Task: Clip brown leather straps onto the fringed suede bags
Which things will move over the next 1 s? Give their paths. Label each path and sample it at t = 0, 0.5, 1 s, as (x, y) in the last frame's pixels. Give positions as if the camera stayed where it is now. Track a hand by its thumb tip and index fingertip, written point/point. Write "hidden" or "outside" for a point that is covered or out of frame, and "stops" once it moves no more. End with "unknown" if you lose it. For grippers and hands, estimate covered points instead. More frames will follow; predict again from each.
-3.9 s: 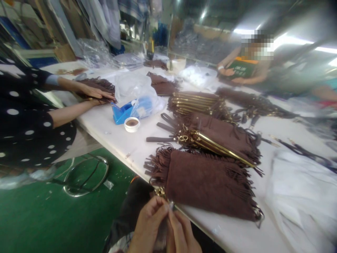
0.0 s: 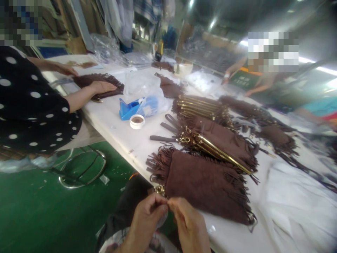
right hand: (175, 207)/(168, 211) (177, 204)/(174, 196) (176, 205)/(173, 198)

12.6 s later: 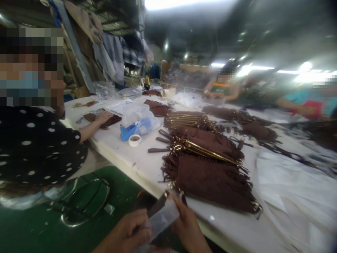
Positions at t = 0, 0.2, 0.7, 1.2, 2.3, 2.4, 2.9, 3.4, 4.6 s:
brown leather strap with gold clasp: hidden (156, 217) (143, 216) (145, 213) (150, 211) (151, 209) (157, 207) (163, 210) (172, 213)
clear plastic sleeve: (162, 219) (157, 239) (113, 247) (119, 244) (137, 229) (139, 226) (153, 220) (163, 208) (171, 209)
left hand: (152, 234)/(147, 246) (148, 252)/outside outside outside (138, 231)/(135, 249) (138, 229)/(135, 246) (154, 219)/(152, 237) (166, 202)/(169, 216) (174, 200)/(174, 214)

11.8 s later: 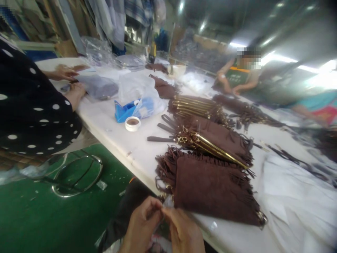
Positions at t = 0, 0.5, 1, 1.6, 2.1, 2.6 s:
brown leather strap with gold clasp: (161, 219) (159, 219) (161, 219) (159, 230) (159, 231) (159, 233)
clear plastic sleeve: (166, 208) (166, 209) (164, 214) (162, 222) (163, 223) (163, 226)
left hand: (164, 210)/(163, 211) (165, 214)/(165, 207) (165, 221)/(165, 207) (164, 210)/(160, 216) (165, 211)/(161, 216) (167, 210)/(161, 216)
right hand: (175, 220)/(162, 212) (173, 224)/(163, 212) (176, 225)/(164, 201) (177, 229)/(171, 202) (178, 219)/(173, 209) (175, 219)/(172, 210)

